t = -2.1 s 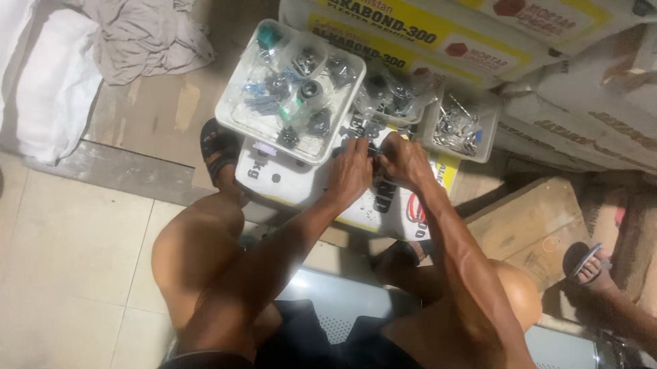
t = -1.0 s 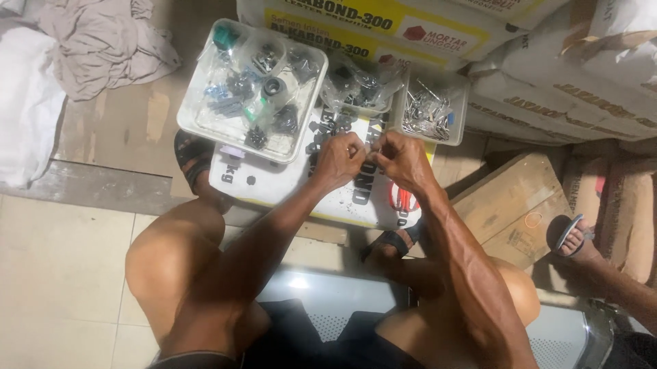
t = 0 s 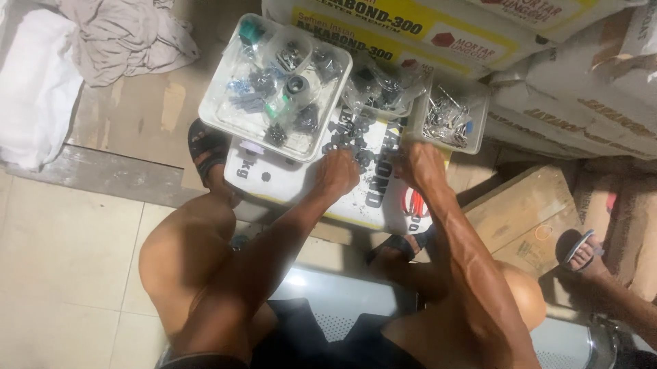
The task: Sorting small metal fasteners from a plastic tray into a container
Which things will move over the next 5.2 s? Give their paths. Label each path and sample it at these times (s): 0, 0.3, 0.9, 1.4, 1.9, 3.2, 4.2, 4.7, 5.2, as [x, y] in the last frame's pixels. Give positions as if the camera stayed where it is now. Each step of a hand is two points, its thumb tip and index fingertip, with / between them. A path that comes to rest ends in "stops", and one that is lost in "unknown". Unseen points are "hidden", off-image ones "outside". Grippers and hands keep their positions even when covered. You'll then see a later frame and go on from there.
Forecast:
silver roofing nail: hidden hidden [368, 149] [385, 152] [387, 157] hidden hidden hidden hidden
left hand: [352, 163]/[348, 169] [354, 172]/[350, 177] [363, 148]/[360, 138] [373, 159]/[378, 163] [381, 156]/[376, 159] [351, 161]/[350, 161] [387, 153]/[392, 155] [388, 160]/[382, 164] [361, 149]/[360, 152]
right hand: [400, 171]/[403, 160] [352, 145]/[350, 132] [376, 159]/[375, 150] [396, 161]/[392, 156] [384, 168]/[389, 163] [352, 142]/[351, 130] [400, 149]/[403, 148] [394, 154]/[395, 153] [410, 157]/[408, 155]

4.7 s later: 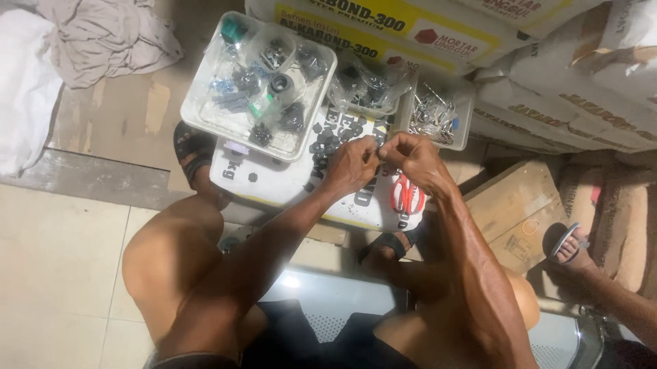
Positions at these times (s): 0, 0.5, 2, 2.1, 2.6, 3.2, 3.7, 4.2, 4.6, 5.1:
silver roofing nail: [379, 153] [392, 152] [414, 146] [411, 149] [392, 131] [395, 131] hidden hidden hidden hidden
small black rubber washer: hidden hidden [388, 138] [383, 138] [376, 123] [392, 127] hidden hidden hidden hidden
left hand: [374, 158]/[369, 162] [348, 148]/[347, 151] [382, 147]/[379, 141] [377, 138]/[373, 129] [376, 125]/[370, 114] [386, 137]/[394, 132] [348, 147]/[347, 151] [354, 154]/[354, 156] [352, 154]/[350, 158] [348, 148]/[351, 148]
right hand: [379, 152]/[380, 151] [396, 155]/[394, 153] [423, 153]/[419, 147] [420, 158]/[414, 151] [400, 139]/[395, 133] [397, 135]/[396, 130] [380, 184]/[377, 174] [391, 161]/[388, 152] [385, 165]/[388, 155] [381, 159]/[382, 157]

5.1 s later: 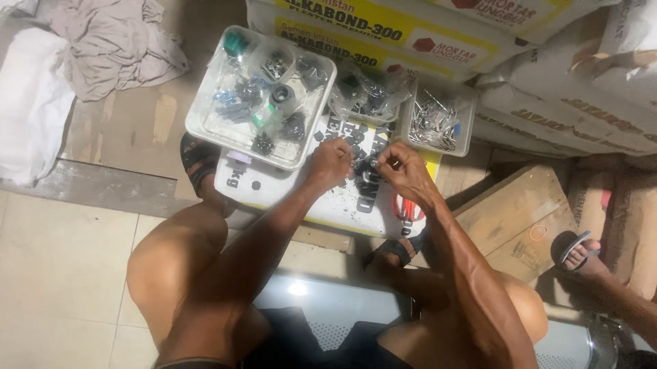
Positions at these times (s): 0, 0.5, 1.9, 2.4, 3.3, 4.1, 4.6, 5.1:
silver roofing nail: [392, 164] [367, 170] hidden hidden hidden hidden hidden hidden
left hand: [349, 157]/[353, 156] [356, 156]/[359, 153] [351, 162]/[351, 161] [362, 165]/[363, 166] [354, 154]/[358, 155] [367, 152]/[373, 151] [346, 172]/[345, 170] [349, 171]/[345, 176]
right hand: [381, 167]/[382, 164] [368, 174]/[369, 173] [380, 177]/[379, 176] [398, 184]/[398, 182] [378, 167]/[373, 164] [378, 163]/[375, 142] [384, 175]/[382, 169] [401, 178]/[402, 188]

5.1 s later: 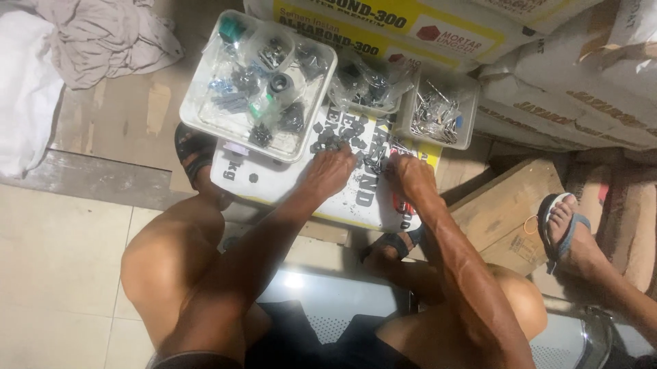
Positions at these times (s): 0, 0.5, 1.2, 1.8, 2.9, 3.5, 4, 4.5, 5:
silver roofing nail: hidden [396, 164] [360, 167] [360, 165] hidden hidden hidden hidden hidden
silver roofing nail: hidden hidden hidden hidden hidden hidden hidden [390, 154] [366, 157]
left hand: [349, 164]/[344, 169] [344, 164]/[344, 167] [347, 165]/[350, 159] [346, 159]/[352, 155] [346, 164]/[346, 163] [342, 154]/[347, 153] [340, 152]/[341, 154] [333, 149]/[335, 150] [345, 148]/[352, 150]
right hand: [401, 171]/[401, 181] [384, 172]/[386, 171] [368, 180]/[360, 171] [368, 176]/[362, 170] [396, 182]/[395, 167] [389, 171]/[393, 155] [389, 164]/[389, 158] [387, 160]/[384, 157] [373, 161]/[367, 160]

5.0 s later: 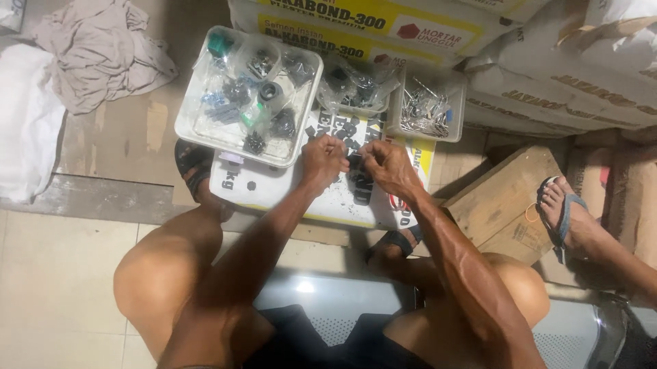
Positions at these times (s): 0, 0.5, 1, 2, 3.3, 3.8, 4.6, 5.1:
silver roofing nail: [358, 155] [359, 155] [362, 151] [371, 129] hidden hidden hidden hidden
silver roofing nail: hidden hidden hidden hidden hidden [390, 150] [361, 151] [365, 143]
left hand: [338, 148]/[345, 150] [349, 151]/[351, 147] [359, 151]/[362, 150] [363, 130]/[365, 125] [341, 159]/[341, 161] [348, 153]/[349, 155] [354, 151]/[354, 146] [362, 150]/[365, 146]
right hand: [366, 159]/[360, 158] [367, 160]/[362, 159] [369, 156]/[366, 154] [370, 141]/[369, 124] [393, 176]/[393, 164] [386, 154]/[383, 149] [369, 156]/[366, 153] [372, 156]/[372, 156]

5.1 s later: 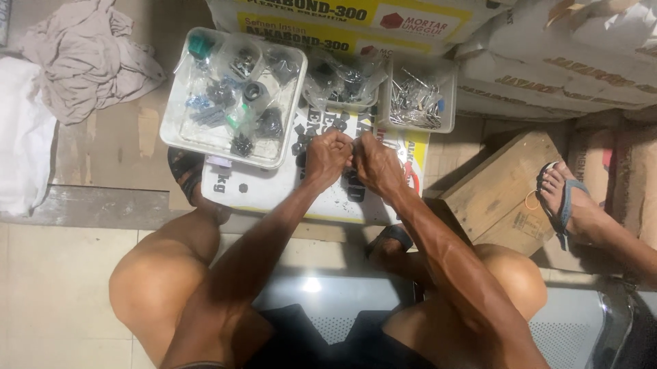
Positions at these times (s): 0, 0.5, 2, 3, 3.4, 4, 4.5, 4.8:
silver roofing nail: hidden hidden hidden [356, 148] [358, 142] [361, 131] [358, 148] [373, 139]
left hand: [351, 146]/[354, 142] [349, 131]/[355, 126] [337, 160]/[336, 158] [344, 156]/[345, 148] [343, 151]/[343, 143] [354, 135]/[354, 129] [353, 149]/[357, 142] [324, 154]/[322, 154]
right hand: [362, 152]/[362, 152] [355, 138]/[350, 116] [379, 157]/[376, 144] [362, 144]/[359, 133] [362, 148]/[358, 146] [367, 140]/[361, 123] [363, 148]/[362, 144] [373, 151]/[377, 148]

